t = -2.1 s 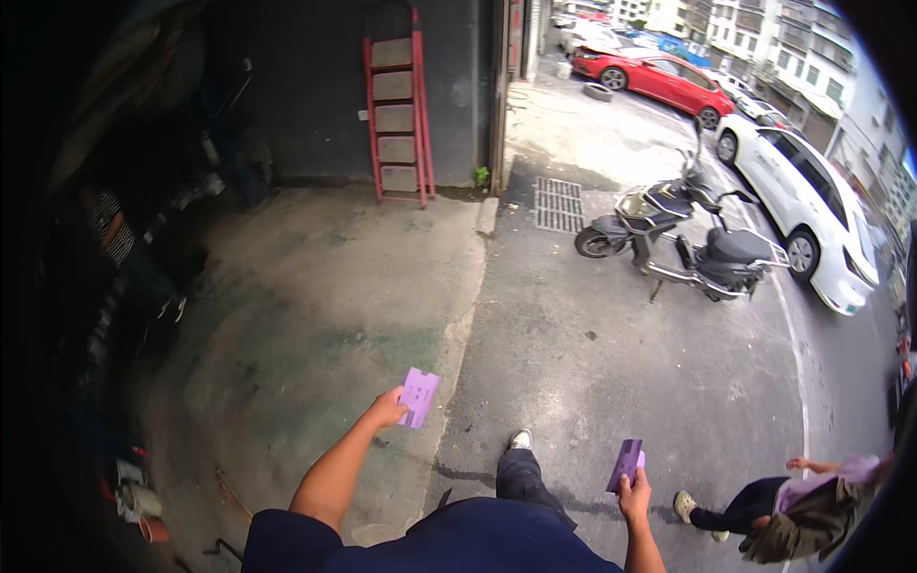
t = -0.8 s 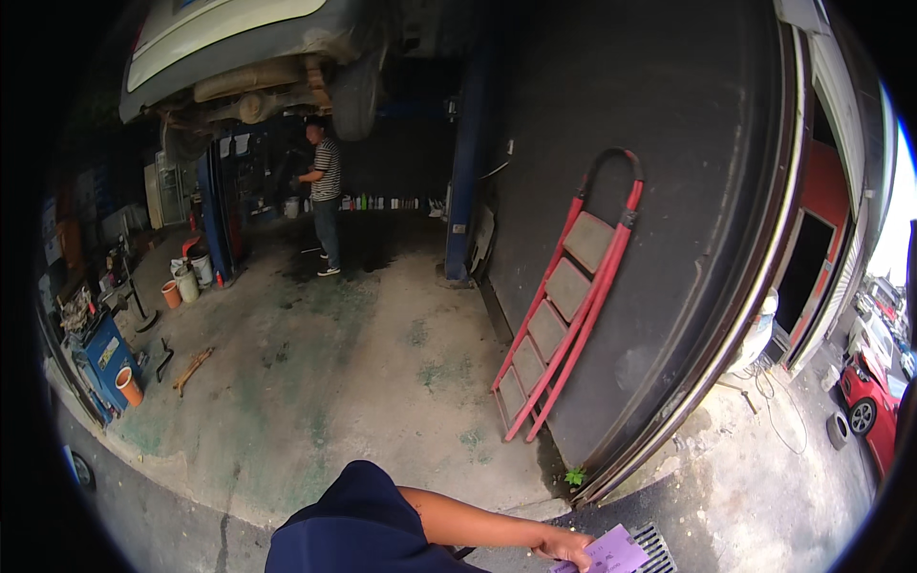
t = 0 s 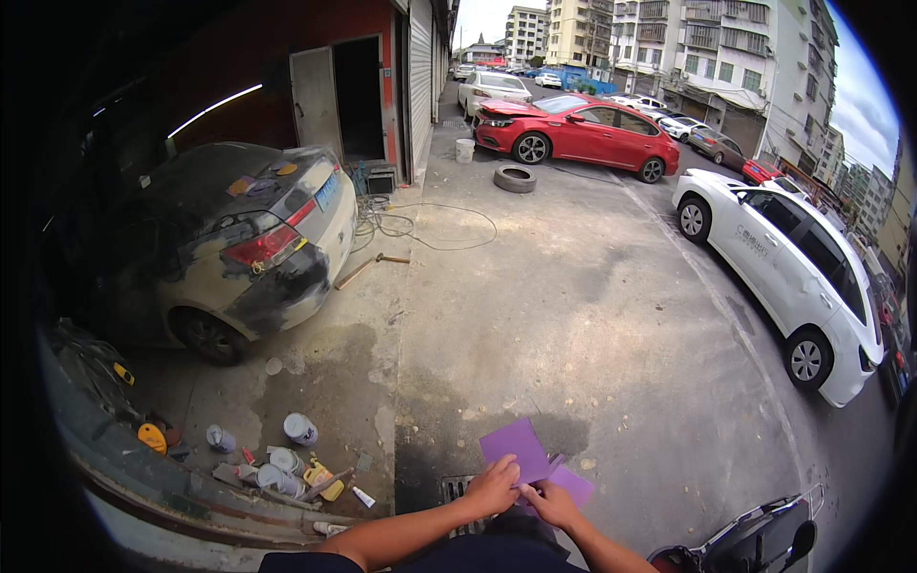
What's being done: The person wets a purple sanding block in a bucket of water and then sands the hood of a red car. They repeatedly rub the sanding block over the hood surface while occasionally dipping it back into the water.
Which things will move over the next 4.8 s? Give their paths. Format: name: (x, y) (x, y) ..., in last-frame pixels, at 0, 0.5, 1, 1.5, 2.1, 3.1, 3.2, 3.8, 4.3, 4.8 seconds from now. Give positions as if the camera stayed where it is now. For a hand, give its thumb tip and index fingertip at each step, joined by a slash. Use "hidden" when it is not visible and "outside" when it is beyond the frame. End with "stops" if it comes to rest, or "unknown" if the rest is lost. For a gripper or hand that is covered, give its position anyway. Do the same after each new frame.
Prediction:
purple sandpaper sheet with printed back: (570, 486) (503, 293) (513, 217) (482, 184) (491, 166) (457, 141) (463, 135) (477, 120) (485, 116) (482, 111)
purple sandpaper sheet: (513, 450) (487, 282) (506, 205) (502, 170) (505, 149) (497, 126) (500, 126) (512, 113) (531, 109) (545, 105)
left hand: (512, 487)/(511, 479) (479, 300)/(459, 300) (483, 220)/(490, 226) (476, 186)/(476, 189) (484, 163)/(484, 165) (451, 138)/(449, 140) (458, 132)/(456, 134) (475, 118)/(474, 119) (483, 114)/(483, 116) (480, 108)/(480, 111)
right hand: (524, 485)/(527, 488) (498, 296)/(494, 305) (517, 210)/(514, 218) (507, 180)/(507, 189) (507, 161)/(508, 167) (505, 135)/(504, 137) (507, 137)/(506, 138) (516, 121)/(515, 122) (535, 115)/(535, 115) (545, 108)/(550, 113)

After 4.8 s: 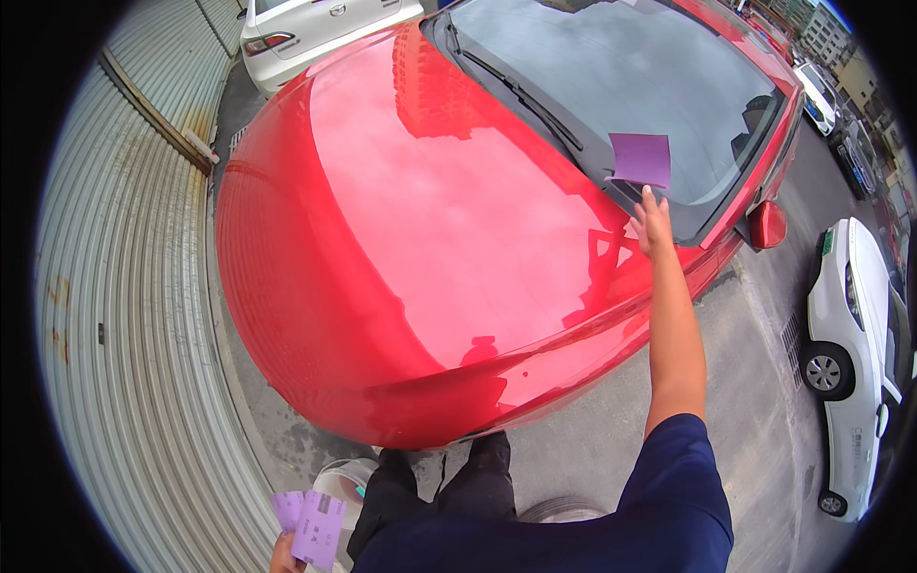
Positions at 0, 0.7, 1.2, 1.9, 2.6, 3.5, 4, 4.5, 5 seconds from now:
purple sandpaper sheet with printed back: (311, 526) (278, 340) (227, 345) (230, 483) (317, 476) (353, 488) (352, 487) (353, 490) (341, 490)
purple sandpaper sheet: (640, 159) (581, 158) (581, 158) hidden hidden hidden hidden hidden hidden
purple, yellow and green sanding block: (366, 500) (366, 500) (366, 500) (366, 500) (366, 500) (341, 502) (344, 492) stops
left hand: (291, 530)/(302, 525) (253, 332)/(271, 336) (215, 363)/(248, 359) (222, 481)/(236, 481) (320, 479)/(319, 475) (350, 491)/(347, 490) (359, 488)/(351, 489) (356, 493)/(361, 486) (355, 496)/(361, 487)
right hand: (646, 188)/(658, 198) (299, 361)/(307, 347) (236, 397)/(232, 364) (230, 500)/(230, 495) (346, 499)/(352, 505) (347, 510)/(353, 502) (352, 503)/(360, 505) (351, 497)/(362, 495) (348, 493)/(360, 494)

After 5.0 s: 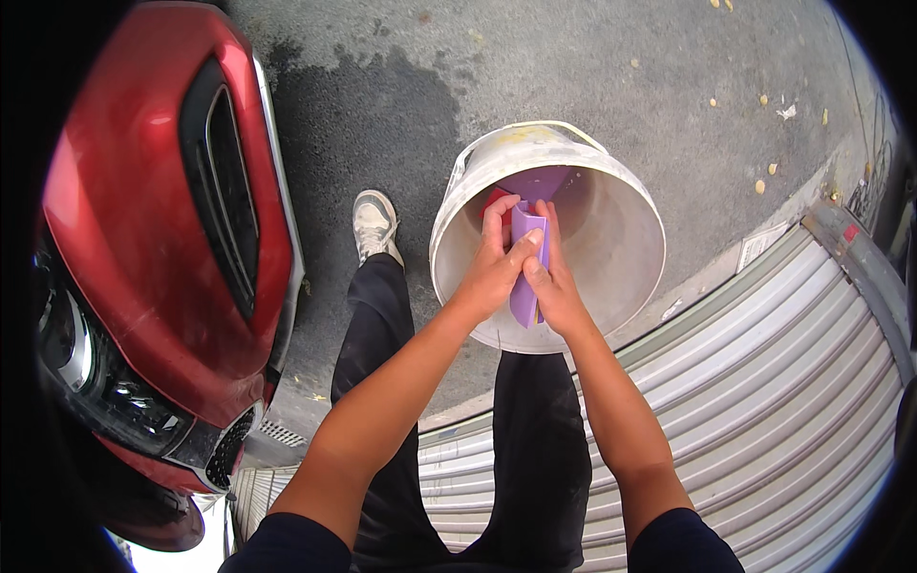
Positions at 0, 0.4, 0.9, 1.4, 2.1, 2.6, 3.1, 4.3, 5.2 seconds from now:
purple sandpaper sheet with printed back: (527, 265) (536, 262) (549, 258) hidden (242, 566) (165, 539) (156, 540) (182, 531) (166, 539)
purple, yellow and green sanding block: (530, 265) (538, 262) (550, 257) hidden (246, 564) (167, 528) (158, 532) (187, 523) (168, 530)
left hand: (531, 223)/(517, 198) (528, 356)/(524, 329) (420, 319)/(451, 307) (155, 556)/(175, 565) (179, 529)/(145, 526) (179, 523)/(149, 517) (165, 526)/(137, 523) (162, 522)/(134, 517) unknown
right hand: (525, 247)/(539, 201) (524, 177)/(536, 159) (562, 287)/(525, 238) unknown

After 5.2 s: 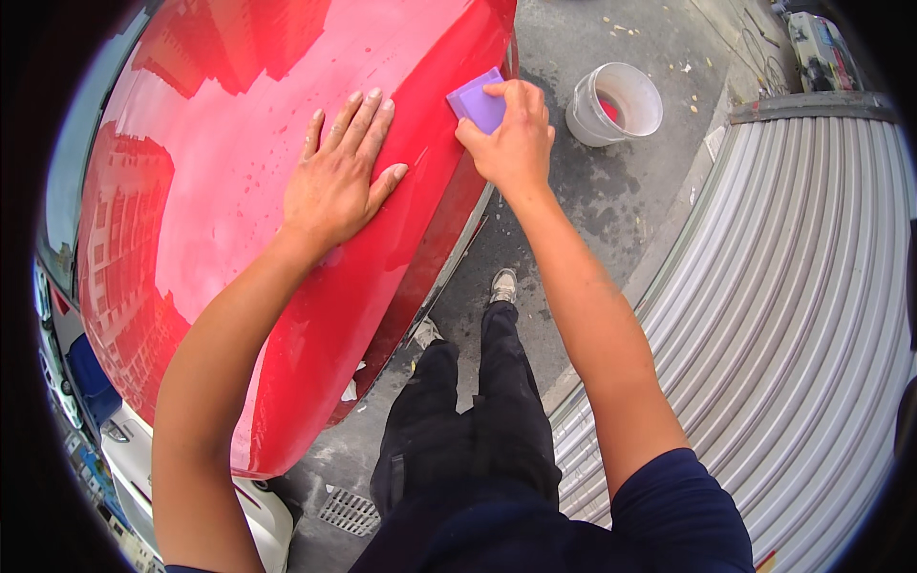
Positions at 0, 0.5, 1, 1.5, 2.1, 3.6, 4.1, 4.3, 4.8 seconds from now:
purple sandpaper sheet with printed back: (477, 100) (490, 90) (450, 183) (455, 162) (428, 215) (463, 163) (502, 72) (472, 149) (490, 90)
purple, yellow and green sanding block: (481, 105) (495, 93) (454, 187) (459, 167) (432, 220) (468, 167) (506, 75) (476, 154) (494, 93)
right hand: (461, 137)/(490, 103) (468, 126)/(499, 94) (446, 191)/(469, 150) (445, 190)/(468, 153) (433, 213)/(452, 176) (458, 173)/(478, 133) (480, 116)/(507, 86) (467, 152)/(490, 115) (475, 128)/(500, 94)

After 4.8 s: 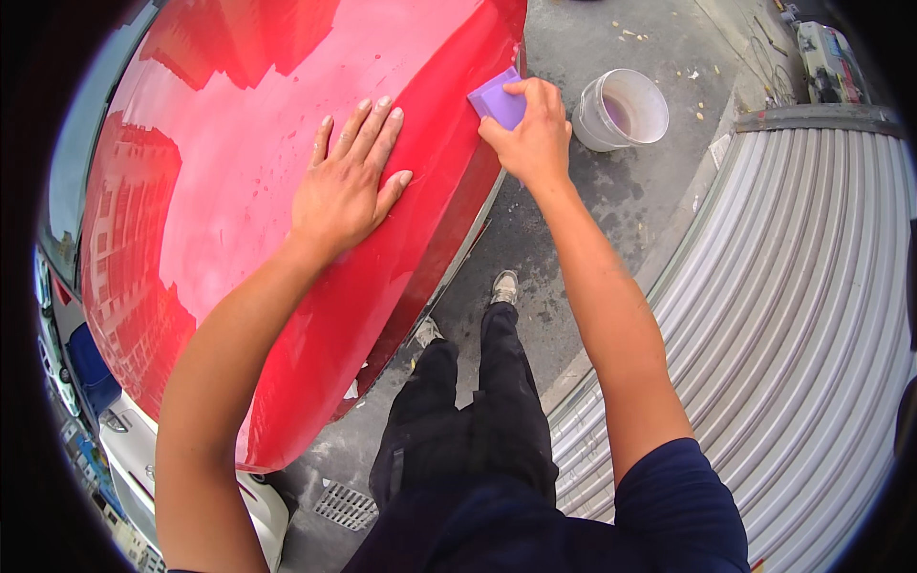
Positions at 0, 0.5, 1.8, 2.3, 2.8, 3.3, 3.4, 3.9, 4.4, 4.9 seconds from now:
purple sandpaper sheet with printed back: (497, 99) (485, 126) (480, 133) (559, 152) (600, 290) (570, 223) (546, 168) (482, 157) (480, 149) (466, 191)
purple, yellow and green sanding block: (502, 102) (489, 130) (484, 137) (560, 152) (600, 290) (570, 223) (548, 169) (486, 162) (486, 155) (469, 197)
left hand: (402, 176)/(394, 113) (400, 171)/(392, 111) (402, 169)/(394, 111) (407, 167)/(393, 104) (535, 99)/(527, 43) (466, 305)/(484, 238) (447, 304)/(466, 236) unknown
right hand: (481, 137)/(507, 103) (471, 162)/(496, 128) (467, 167)/(493, 132) (547, 150)/(569, 129) (614, 275)/(607, 265) (565, 215)/(580, 187) (537, 187)/(553, 152) (477, 167)/(487, 129) (470, 189)/(485, 153) (463, 203)/(476, 167)

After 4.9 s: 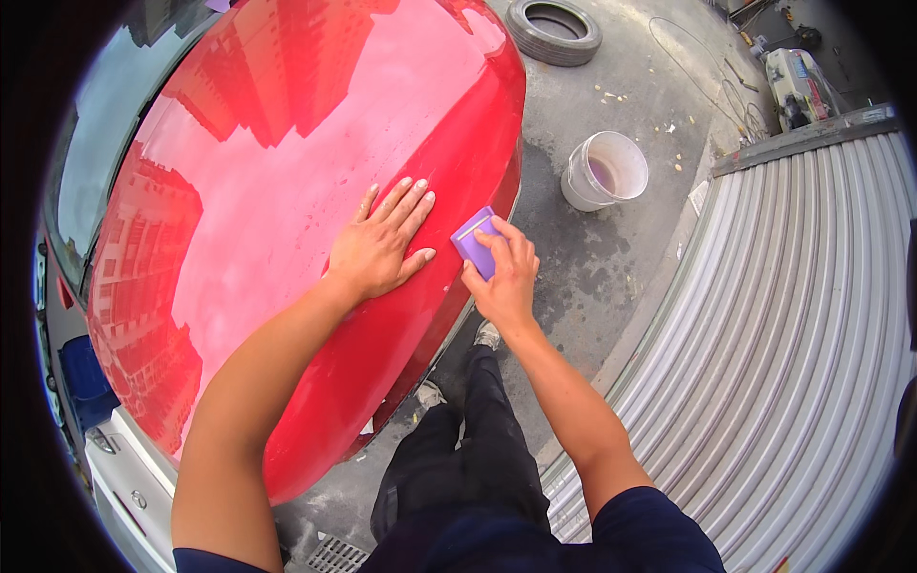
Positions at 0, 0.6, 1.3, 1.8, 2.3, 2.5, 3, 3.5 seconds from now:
purple sandpaper sheet with printed back: (477, 241) (495, 184) (494, 193) (486, 224) (473, 252) (491, 197) (508, 161) (489, 203)
purple, yellow and green sanding block: (480, 245) (500, 188) (498, 197) (490, 228) (475, 257) (495, 201) (511, 163) (493, 207)
right hand: (475, 250)/(485, 221) (484, 225)/(496, 197) (486, 230)/(497, 203) (484, 243)/(491, 216) (475, 256)/(483, 227) (483, 237)/(495, 209) (499, 184)/(512, 159) (483, 229)/(494, 200)

